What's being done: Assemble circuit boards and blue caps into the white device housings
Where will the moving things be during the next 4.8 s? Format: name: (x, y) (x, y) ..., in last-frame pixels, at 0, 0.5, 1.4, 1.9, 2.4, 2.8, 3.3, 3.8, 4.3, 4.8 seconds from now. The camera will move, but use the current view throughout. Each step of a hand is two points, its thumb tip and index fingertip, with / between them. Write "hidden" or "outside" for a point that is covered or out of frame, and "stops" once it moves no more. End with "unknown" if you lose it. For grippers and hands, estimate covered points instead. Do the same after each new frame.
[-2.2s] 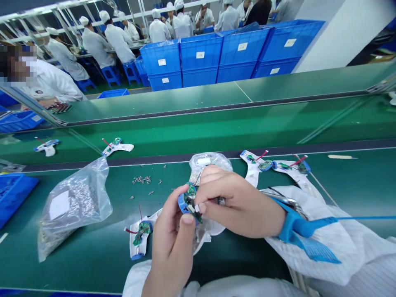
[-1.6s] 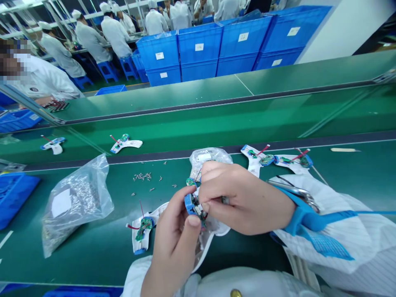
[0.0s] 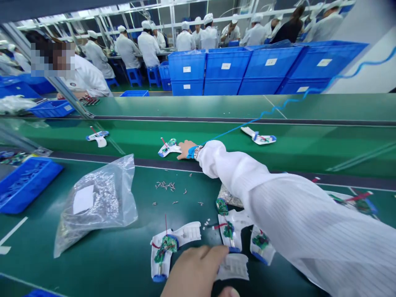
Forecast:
white housing with circuit board and blue caps: (170, 148) (199, 238) (328, 288) (283, 258) (288, 250) (301, 268) (308, 288) (305, 289) (284, 295) outside
left hand: (229, 288)/(229, 250) (165, 211)/(175, 206) (248, 250)/(225, 223) (237, 240)/(218, 218) (237, 230)/(217, 212) (253, 254)/(231, 222) (281, 277)/(268, 234) (291, 287)/(272, 235) (269, 285)/(254, 242) outside
right hand: (180, 152)/(181, 148) (225, 207)/(210, 204) (265, 213)/(257, 213) (268, 201)/(253, 192) (267, 217)/(264, 230) (279, 215)/(274, 232) (295, 265)/outside (301, 268)/outside (292, 283)/outside (244, 278)/outside

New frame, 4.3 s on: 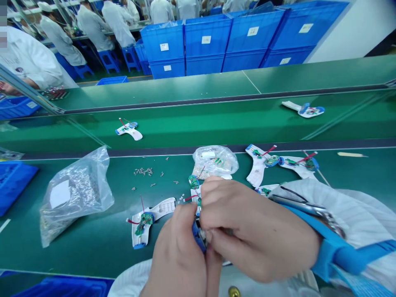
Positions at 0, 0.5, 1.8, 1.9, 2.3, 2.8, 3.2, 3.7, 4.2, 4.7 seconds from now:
white housing with circuit board and blue caps: (202, 236) (173, 255) (132, 224) (133, 224) (109, 235) (113, 229) (122, 197) (136, 202) (144, 196) (153, 203)
left hand: (209, 234)/(200, 205) (196, 294)/(195, 271) (144, 244)/(149, 230) (143, 244)/(149, 231) (123, 250)/(126, 239) (127, 242)/(130, 233) (148, 217)/(140, 197) (172, 221)/(165, 208) (185, 222)/(169, 207) (187, 219)/(173, 213)
right hand: (211, 227)/(232, 248) (178, 231)/(196, 243) (136, 167)/(136, 168) (139, 165)/(137, 168) (145, 184)/(140, 187) (149, 183)/(148, 187) (144, 203)/(144, 205) (170, 227)/(165, 236) (181, 238)/(190, 223) (189, 221)/(194, 220)

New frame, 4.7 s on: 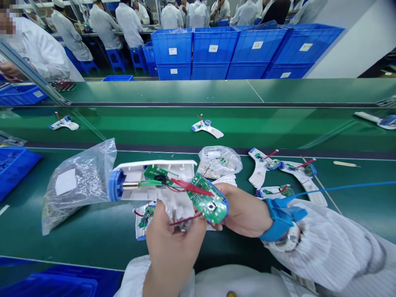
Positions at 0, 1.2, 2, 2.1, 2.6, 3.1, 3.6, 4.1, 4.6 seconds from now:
white housing with circuit board and blue caps: (170, 188) (184, 172) (192, 174) (198, 171) (215, 102) (201, 115) stops
white housing with circuit board and blue caps: (207, 128) (207, 128) (207, 128) (207, 128) (245, 124) (215, 150) (146, 212) (104, 221) (100, 221)
left hand: (197, 209)/(184, 202) (204, 213)/(192, 174) (215, 209)/(201, 180) (217, 208)/(203, 180) (218, 110)/(215, 111) (218, 189)/(225, 183) (161, 196)/(162, 189) (127, 207)/(128, 202) (127, 201)/(126, 196)
right hand: (200, 209)/(204, 210) (208, 195)/(210, 206) (218, 200)/(204, 206) (220, 201)/(204, 206) (249, 126)/(250, 122) unknown

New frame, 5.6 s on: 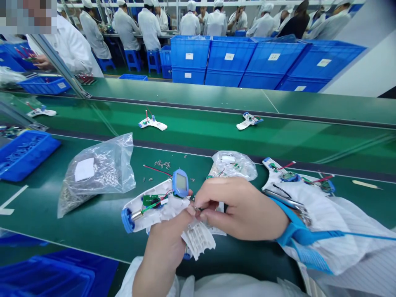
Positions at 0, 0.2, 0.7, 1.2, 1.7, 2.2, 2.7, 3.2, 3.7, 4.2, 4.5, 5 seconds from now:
white housing with circuit board and blue caps: (167, 210) (173, 207) (180, 203) (193, 192) (193, 191) (189, 191) (189, 192) (217, 194) (263, 209) (262, 189) (255, 197) (258, 211)
left hand: (197, 205)/(192, 196) (202, 204)/(201, 202) (204, 198)/(205, 208) (197, 183)/(202, 197) (194, 183)/(200, 201) (192, 180)/(200, 192) (185, 184)/(200, 199) (220, 187)/(230, 224) (259, 199)/(257, 220) (249, 229)/(271, 239) (241, 228)/(225, 196) (254, 238)/(224, 207)
right hand: (204, 206)/(197, 213) (205, 210)/(202, 217) (210, 202)/(212, 215) (217, 217)/(218, 230) (219, 216)/(221, 228) (217, 211)/(213, 216) (222, 220)/(206, 216) (222, 153)/(203, 166) (241, 158)/(218, 168) (238, 149)/(224, 152) (232, 156)/(218, 160) (236, 220)/(245, 230)

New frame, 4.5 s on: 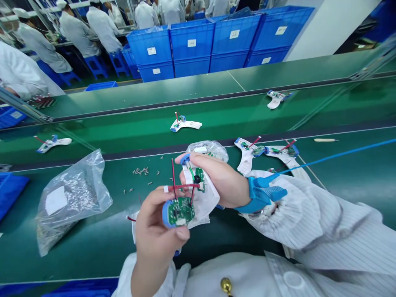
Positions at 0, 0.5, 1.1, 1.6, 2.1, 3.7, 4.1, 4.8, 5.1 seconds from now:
white housing with circuit board and blue caps: (195, 194) (184, 209) (201, 203) (205, 193) (202, 193) (212, 103) stops
white housing with circuit board and blue caps: (186, 124) (186, 124) (186, 124) (186, 124) (186, 124) (236, 112) (217, 137) (196, 193) (199, 198)
left hand: (190, 224)/(176, 197) (203, 230)/(181, 206) (201, 227)/(197, 210) (187, 200)/(178, 188) (191, 209)/(189, 185) unknown
right hand: (185, 154)/(177, 161) (188, 217)/(196, 224) (192, 199)/(189, 206) (194, 185)/(198, 195) (200, 194)/(207, 210) (239, 115)/(242, 113) (223, 149)/(216, 146) (208, 179)/(205, 181) (195, 201)/(206, 208)

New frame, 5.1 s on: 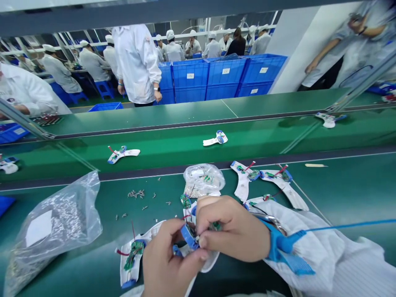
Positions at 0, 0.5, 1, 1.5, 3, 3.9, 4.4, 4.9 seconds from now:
white housing with circuit board and blue caps: (197, 238) (198, 231) (197, 226) (199, 227) (193, 228) hidden hidden outside
white housing with circuit board and blue caps: (123, 153) (123, 153) (123, 153) (123, 153) (123, 153) (177, 149) (213, 266) (211, 276)
left hand: (203, 244)/(186, 231) (195, 232)/(182, 217) (192, 228)/(183, 216) (182, 220)/(175, 208) (195, 232)/(183, 213) unknown
right hand: (194, 235)/(205, 243) (195, 227)/(185, 224) (200, 222)/(201, 226) (190, 205)/(191, 218) (201, 224)/(206, 241) (179, 152)/(179, 149) (262, 264)/(239, 255) (229, 242)/(217, 239)

